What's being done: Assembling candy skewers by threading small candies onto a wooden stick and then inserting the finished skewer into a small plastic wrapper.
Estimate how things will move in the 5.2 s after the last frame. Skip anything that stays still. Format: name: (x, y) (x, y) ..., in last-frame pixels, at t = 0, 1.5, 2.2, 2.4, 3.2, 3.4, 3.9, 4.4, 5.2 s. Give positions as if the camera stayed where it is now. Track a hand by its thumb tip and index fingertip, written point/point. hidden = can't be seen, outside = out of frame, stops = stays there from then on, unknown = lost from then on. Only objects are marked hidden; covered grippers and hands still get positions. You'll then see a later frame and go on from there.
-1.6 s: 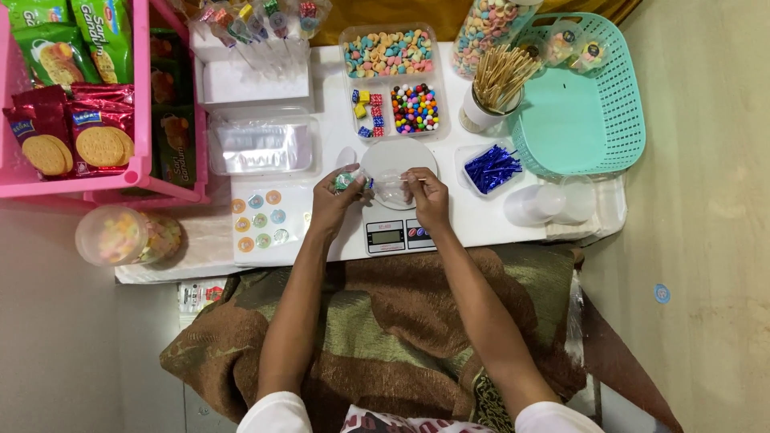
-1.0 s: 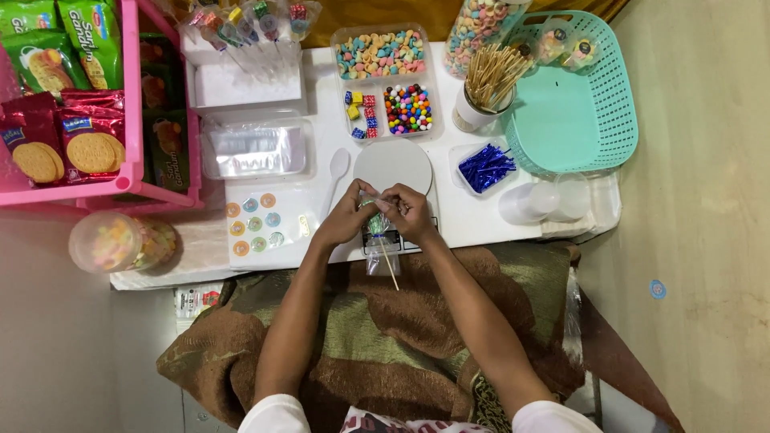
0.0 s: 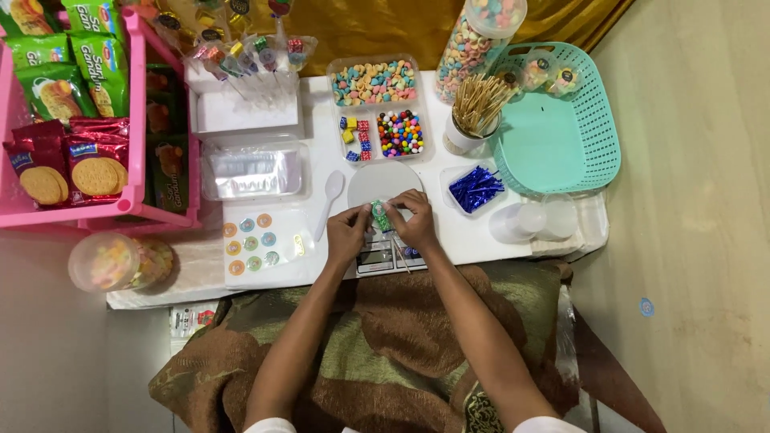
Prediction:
green candy skewer on a wooden stick: (385, 225) (383, 229) (382, 231) (381, 230) (380, 225) (380, 226) (389, 230) (386, 224) (381, 206)
small clear plastic wrapper: (387, 233) (382, 238) (381, 240) (381, 240) (380, 233) (380, 234) (390, 236) (388, 232) (383, 217)
left hand: (366, 208)/(371, 207) (375, 215)/(372, 208) (374, 212)/(370, 210) (373, 212)/(370, 211) (370, 207)/(369, 208) (371, 209)/(371, 209) (375, 212)/(374, 208) (373, 209)/(370, 203) (381, 217)/(368, 196)
right hand: (384, 204)/(388, 208) (385, 204)/(386, 203) (385, 208)/(388, 213) (382, 210)/(389, 215) (383, 204)/(386, 208) (384, 206)/(387, 211) (384, 203)/(387, 206) (390, 200)/(391, 181) (390, 181)/(393, 161)

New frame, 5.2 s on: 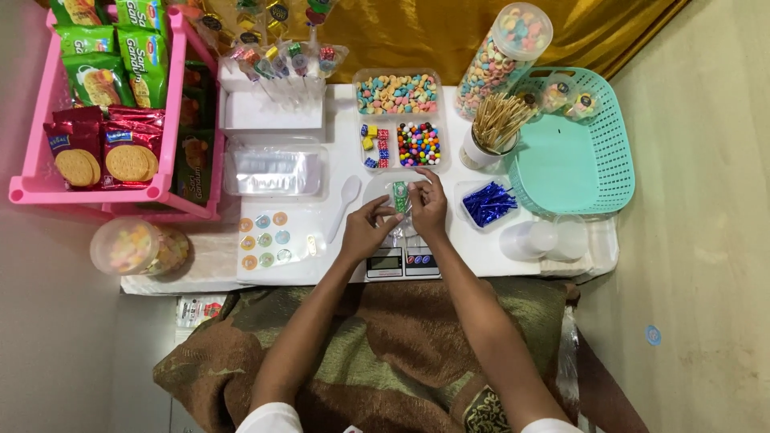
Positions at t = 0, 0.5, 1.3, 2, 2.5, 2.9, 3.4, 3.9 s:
left hand: (400, 220)/(388, 199) (392, 207)/(387, 200) (400, 224)/(397, 212) (397, 238)/(392, 205) (390, 219)/(385, 214) (383, 213)/(379, 209) (389, 211)/(393, 203) (388, 206)/(390, 206)
right hand: (412, 186)/(416, 168) (400, 198)/(399, 204) (408, 190)/(403, 203) (426, 180)/(417, 190) stops

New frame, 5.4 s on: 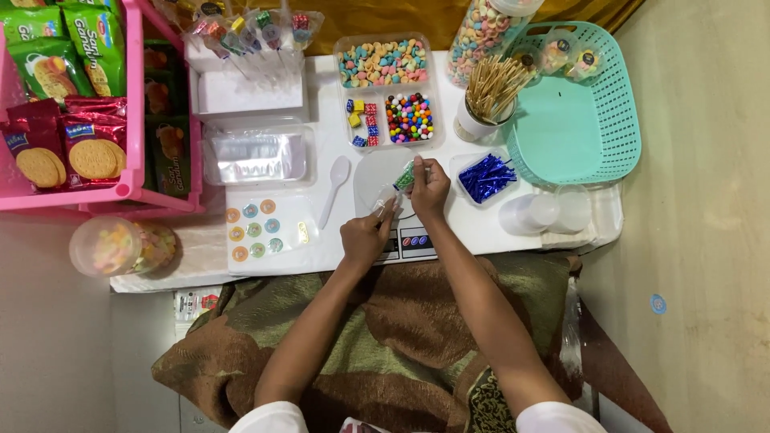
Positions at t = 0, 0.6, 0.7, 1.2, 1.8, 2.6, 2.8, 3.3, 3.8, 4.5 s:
left hand: (391, 211)/(393, 204) (394, 218)/(395, 212) (392, 217)/(393, 206) (379, 227)/(380, 223) (367, 214)/(366, 210) (369, 207)/(363, 207) (366, 206)/(362, 204) (368, 203)/(363, 206) (371, 203)/(368, 198) (382, 195)/(382, 193)
right hand: (420, 158)/(412, 169) (424, 156)/(416, 167) (425, 156)/(416, 167) (436, 154)/(423, 168) (431, 156)/(418, 170) (429, 157)/(417, 169) (430, 156)/(418, 169) (427, 156)/(416, 168) (420, 157)/(412, 170) (418, 158)/(411, 172)

